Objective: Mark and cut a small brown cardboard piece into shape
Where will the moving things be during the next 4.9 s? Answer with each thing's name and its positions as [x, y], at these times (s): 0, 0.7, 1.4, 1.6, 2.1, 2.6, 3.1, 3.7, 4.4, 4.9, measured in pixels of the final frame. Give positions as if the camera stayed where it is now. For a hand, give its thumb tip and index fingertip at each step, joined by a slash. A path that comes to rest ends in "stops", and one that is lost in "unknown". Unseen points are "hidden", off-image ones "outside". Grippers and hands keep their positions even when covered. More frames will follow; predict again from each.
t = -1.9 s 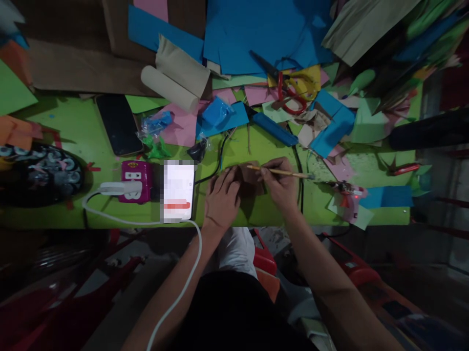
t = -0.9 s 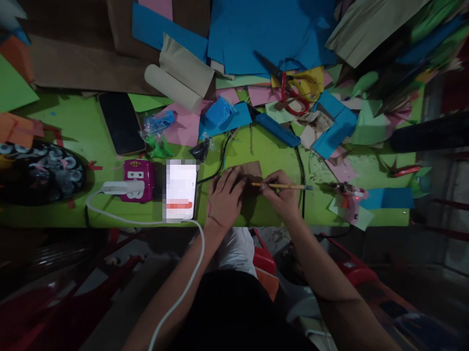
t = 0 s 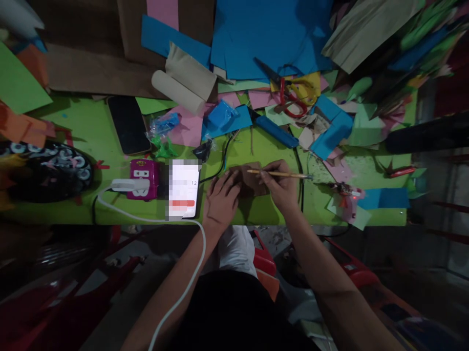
yellow pencil: [278, 174] [277, 177] [280, 194] [282, 186] [271, 170] [274, 184] [277, 196] [271, 175] [269, 175] [274, 195]
right hand: [261, 174]/[265, 175] [257, 176]/[260, 178] [261, 195]/[263, 197] [260, 184]/[264, 186] [253, 168]/[256, 168] [255, 184]/[258, 186] [258, 196]/[260, 197] [253, 174]/[257, 175] [250, 174]/[254, 175] [255, 196]/[257, 197]

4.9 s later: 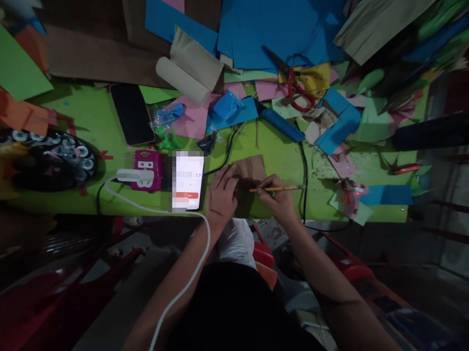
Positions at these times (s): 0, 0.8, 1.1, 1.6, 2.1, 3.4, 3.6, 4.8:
yellow pencil: [278, 188] [268, 166] [269, 172] [275, 189] [265, 167] [280, 184] [282, 179] [267, 167]
left hand: [233, 186]/[240, 182] [233, 189]/[240, 182] [231, 190]/[240, 181] [235, 186]/[240, 182] [231, 190]/[240, 181] [233, 189]/[241, 180] [241, 198]/[248, 189] [253, 205]/[263, 191]
right hand: [258, 189]/[260, 190] [249, 164]/[253, 164] [250, 171]/[253, 172] [255, 190]/[257, 191] [248, 166]/[251, 165] [261, 184]/[264, 185] [267, 177]/[271, 178] [253, 164]/[253, 164]

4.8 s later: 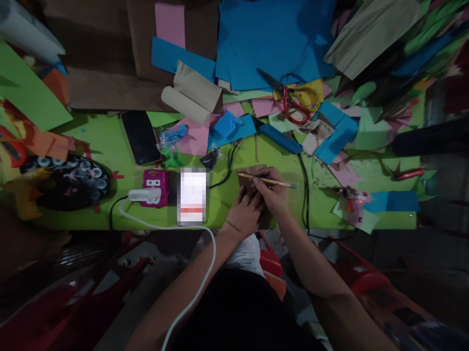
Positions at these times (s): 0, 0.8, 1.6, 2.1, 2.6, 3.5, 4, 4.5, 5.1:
yellow pencil: [267, 180] [270, 181] [293, 183] [266, 184] [282, 184] [271, 187] [275, 186] [297, 187] [274, 188]
right hand: [254, 178]/[254, 178] [258, 177]/[258, 178] [278, 176]/[279, 178] [253, 181]/[254, 182] [270, 179]/[270, 180] [257, 184]/[257, 185] [261, 183]/[261, 184] [283, 181]/[283, 183] [260, 186]/[261, 187]

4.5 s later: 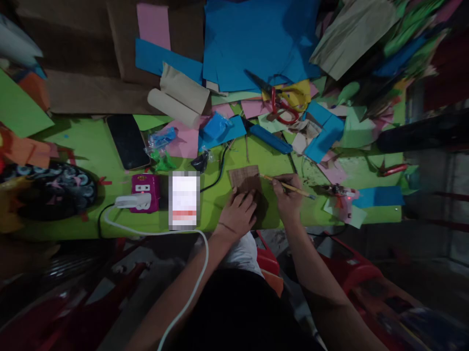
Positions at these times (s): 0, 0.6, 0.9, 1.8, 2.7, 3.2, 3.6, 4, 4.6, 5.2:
yellow pencil: [289, 187] [266, 189] [260, 191] [278, 192] [284, 191] [290, 193] [283, 198] [262, 200] [291, 197] [279, 204]
left hand: [254, 215]/[257, 199] [252, 219]/[257, 199] [251, 220]/[254, 204] [252, 219]/[255, 203] [252, 219]/[254, 204] [250, 218]/[254, 199] stops
right hand: [274, 181]/[275, 183] [252, 187]/[253, 188] [247, 190]/[246, 190] [265, 188]/[266, 190] [270, 188]/[271, 189] [275, 187]/[277, 188] [267, 193]/[268, 195] [249, 199]/[249, 200] [279, 192]/[278, 193] [265, 199]/[266, 200]

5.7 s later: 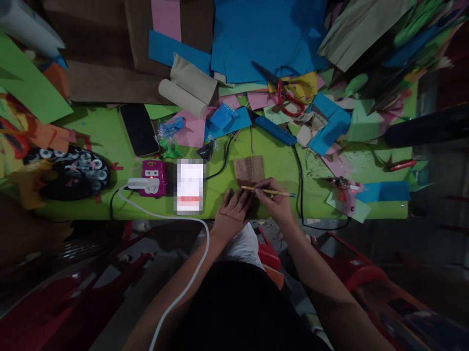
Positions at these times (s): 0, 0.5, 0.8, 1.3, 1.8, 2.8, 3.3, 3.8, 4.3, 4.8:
small brown cardboard piece: [249, 173] [249, 173] [250, 173] [247, 174] [246, 178] [249, 172] [249, 172] [249, 174] [248, 173] [252, 195]
yellow pencil: [268, 191] [283, 188] [297, 188] [283, 193] [286, 205] [275, 194] [300, 192] [305, 192] [300, 182] [300, 182]
left hand: [249, 211]/[253, 195] [249, 211]/[254, 193] [248, 211]/[253, 193] [248, 212]/[249, 193] [240, 205]/[245, 193] [244, 208]/[250, 194] [244, 207]/[250, 194] [242, 206]/[250, 192] [240, 206]/[248, 193] [243, 203]/[257, 187]
right hand: [255, 190]/[255, 190] [269, 185]/[270, 187] [281, 183]/[281, 185] [262, 189]/[261, 189] [262, 189]/[261, 190] [262, 191]/[262, 192] [278, 186]/[279, 188] [284, 178]/[277, 171] [259, 184]/[259, 184] [261, 204]/[266, 207]

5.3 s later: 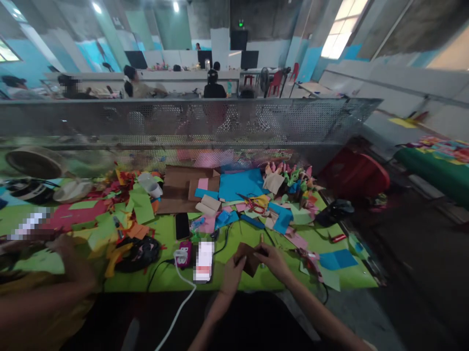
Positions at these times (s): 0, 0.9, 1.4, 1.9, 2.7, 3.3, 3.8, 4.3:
small brown cardboard piece: [248, 258] [252, 254] [250, 248] [253, 247] [253, 243] [246, 252] [251, 251] [253, 252]
left hand: [245, 257]/[246, 258] [251, 252]/[250, 251] [250, 248]/[249, 248] [254, 251]/[252, 249] [254, 255]/[240, 238] [241, 255]/[230, 231] [245, 255]/[238, 239] [246, 259]/[243, 247]
right hand: [253, 255]/[254, 255] [260, 248]/[259, 252] [262, 256]/[257, 251] [256, 254]/[255, 254] [259, 250]/[257, 250] [258, 282]/[247, 276] [258, 263]/[255, 265] [257, 262]/[256, 262]

